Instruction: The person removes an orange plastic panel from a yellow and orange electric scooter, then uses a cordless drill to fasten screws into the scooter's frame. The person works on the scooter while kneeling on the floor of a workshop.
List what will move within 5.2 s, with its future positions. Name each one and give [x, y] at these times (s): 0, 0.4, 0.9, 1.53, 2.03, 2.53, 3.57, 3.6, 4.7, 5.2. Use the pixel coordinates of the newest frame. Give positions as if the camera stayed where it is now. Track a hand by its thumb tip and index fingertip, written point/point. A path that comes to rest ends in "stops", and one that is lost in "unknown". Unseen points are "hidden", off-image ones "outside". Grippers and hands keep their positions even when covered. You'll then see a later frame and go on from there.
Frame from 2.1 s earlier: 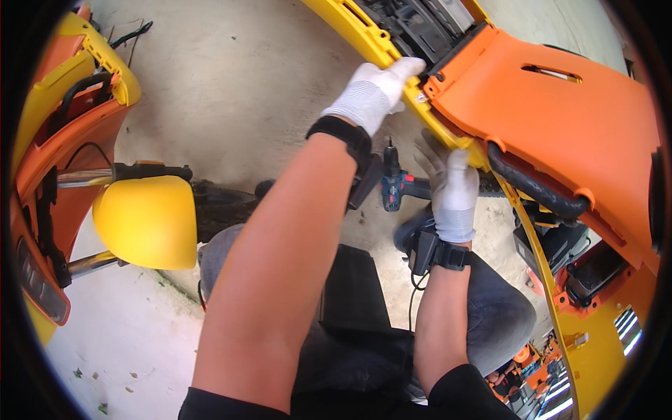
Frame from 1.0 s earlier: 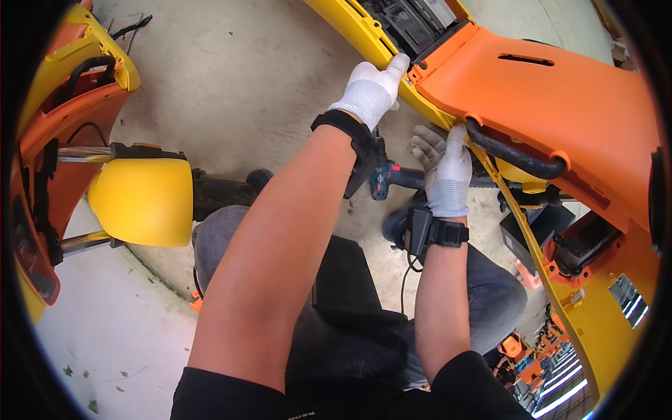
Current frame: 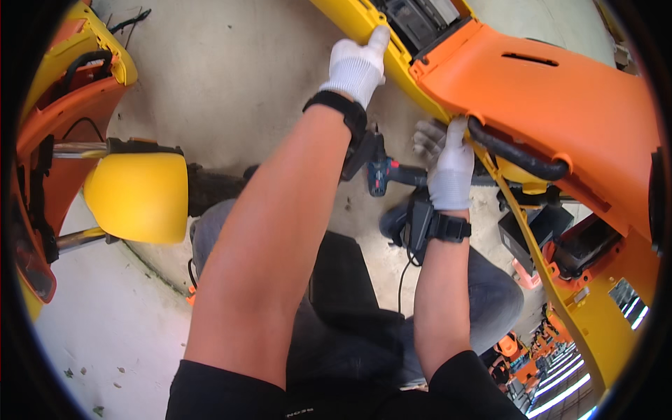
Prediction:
yellow front fairing panel: [559, 292] [558, 292] [561, 293] [563, 280] [562, 264] [561, 269] [609, 241] [609, 261] [491, 186] [491, 186]
long yellow side skirt panel: [357, 21] [404, 86] [421, 105] outside outside outside outside outside outside outside
left hand: [388, 24]/[372, 52] [385, 18]/[376, 40] [385, 16]/[376, 43] [388, 36]/[379, 54] [436, 108]/[419, 100] [463, 167]/[464, 154] [470, 204]/[464, 192] [457, 195]/[451, 183] [430, 73]/[414, 83] [446, 72]/[427, 81]
right hand: [456, 118]/[437, 120] [466, 119]/[449, 116] [460, 122]/[445, 112] [474, 128]/[465, 127] [477, 148]/[493, 146] [461, 156]/[477, 152] [554, 240]/[564, 240] [552, 243]/[565, 244] [436, 111]/[424, 114] [429, 118]/[430, 120]

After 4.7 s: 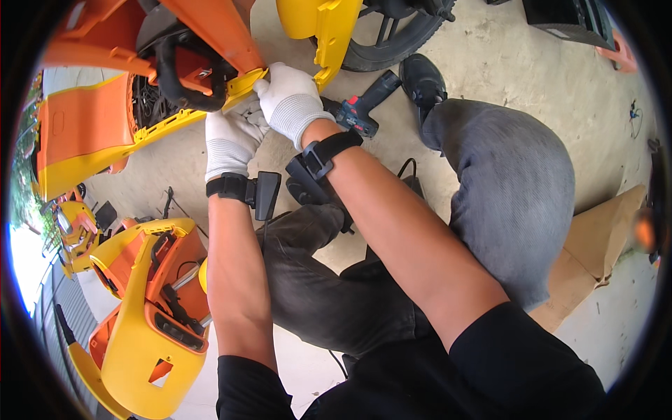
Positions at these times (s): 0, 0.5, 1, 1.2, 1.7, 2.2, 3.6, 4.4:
long yellow side skirt panel: [158, 131] [153, 131] [154, 131] [151, 132] [142, 138] [139, 139] [153, 134] [162, 128]
left hand: [221, 85]/[247, 81] [214, 80]/[244, 73] [215, 82]/[239, 73] [210, 82]/[239, 75] [211, 92]/[246, 71] [210, 85]/[239, 80] [218, 85]/[248, 75] [215, 77]/[251, 65]
right hand: [258, 82]/[272, 83] [257, 94]/[274, 83] [256, 95]/[271, 85] [251, 93]/[268, 85] [248, 92]/[268, 82] [252, 92]/[269, 81] [264, 75]/[268, 77] [272, 76]/[263, 78]

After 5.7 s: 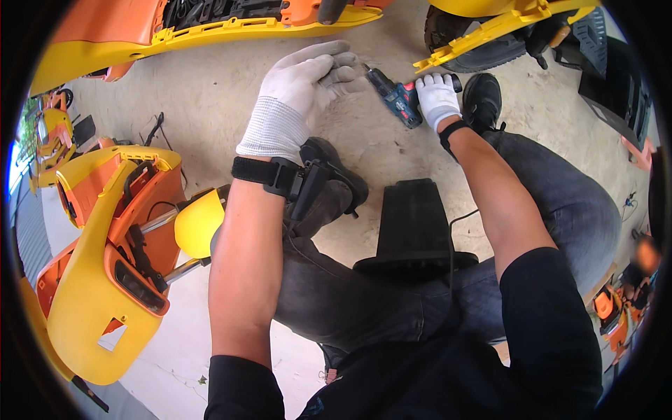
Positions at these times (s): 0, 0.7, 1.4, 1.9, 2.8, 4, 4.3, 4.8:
blue cordless drill: [404, 99] [375, 104] [440, 197] [434, 176] [422, 188] [388, 150] [381, 132] [375, 125]
small screw: hidden hidden [310, 73] [305, 57] [308, 64] [365, 37] [363, 21] [365, 15]
left hand: [328, 54]/[345, 49] [304, 57]/[323, 53] [289, 71]/[311, 71] [287, 51]/[312, 63] [293, 51]/[313, 64] [358, 31]/[377, 37] [356, 27]/[368, 29] [360, 20]/[362, 22]
right hand: [422, 89]/[421, 83] [402, 119]/[408, 100] [425, 220]/[421, 185] [422, 204]/[422, 157] [417, 219]/[421, 159] [425, 165]/[427, 134] [415, 146]/[417, 112] [409, 143]/[413, 107]

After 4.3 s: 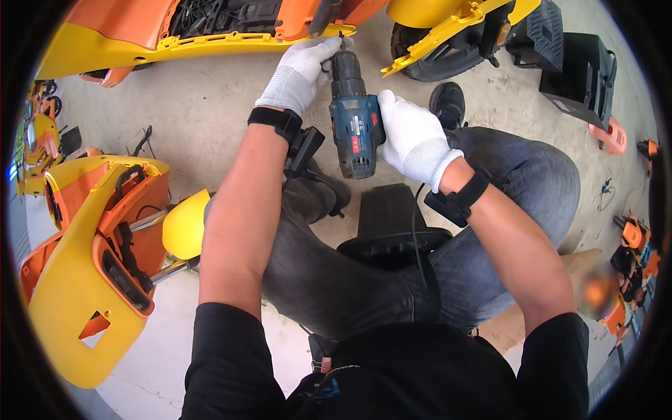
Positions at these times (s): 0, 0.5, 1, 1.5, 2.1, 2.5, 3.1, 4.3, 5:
blue cordless drill: [356, 126] [351, 121] [348, 118] [349, 120] [343, 122] [347, 119] [358, 112] [359, 113] [353, 111]
left hand: [336, 41]/[344, 44] [339, 35]/[340, 38] [331, 36]/[337, 39] [255, 44]/[306, 54] [282, 18]/[299, 26] [274, 17]/[296, 21] [283, 20]/[299, 20] unknown
right hand: [386, 138]/[386, 108] [381, 136]/[382, 105] [379, 131]/[381, 103] [382, 123]/[382, 102] [379, 135]/[381, 106] [380, 115]/[382, 104] [386, 106]/[386, 90] [389, 109]/[386, 93] [387, 113]/[383, 95]

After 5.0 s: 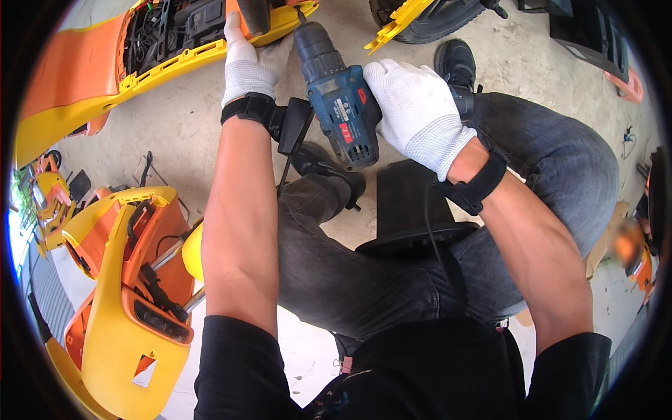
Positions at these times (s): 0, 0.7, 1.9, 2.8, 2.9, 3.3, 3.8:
blue cordless drill: [342, 105] [331, 108] [336, 114] [360, 106] [365, 98] [415, 80] [443, 85]
right hand: [383, 98]/[374, 78] [377, 104]/[369, 80] [375, 106]/[372, 89] [379, 142]/[379, 91] [383, 141]/[380, 95] [398, 128]/[390, 129] [413, 135]/[401, 140]

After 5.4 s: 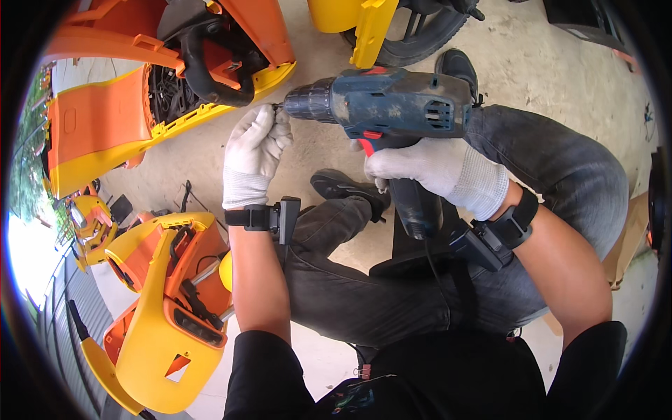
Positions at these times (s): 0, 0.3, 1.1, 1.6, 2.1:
blue cordless drill: [391, 110] [390, 109] [378, 98] [338, 84] [398, 65]
small screw: [275, 106] [277, 109] [270, 96] [281, 84] [291, 72]
left hand: [260, 110]/[276, 108] [263, 110]/[277, 113] [255, 98]/[269, 93] [245, 104]/[255, 96] [280, 76]/[291, 71]
right hand: [372, 165]/[366, 155] [379, 162]/[371, 146] [365, 152]/[363, 150] [323, 123]/[334, 129] [376, 100]/[384, 97]

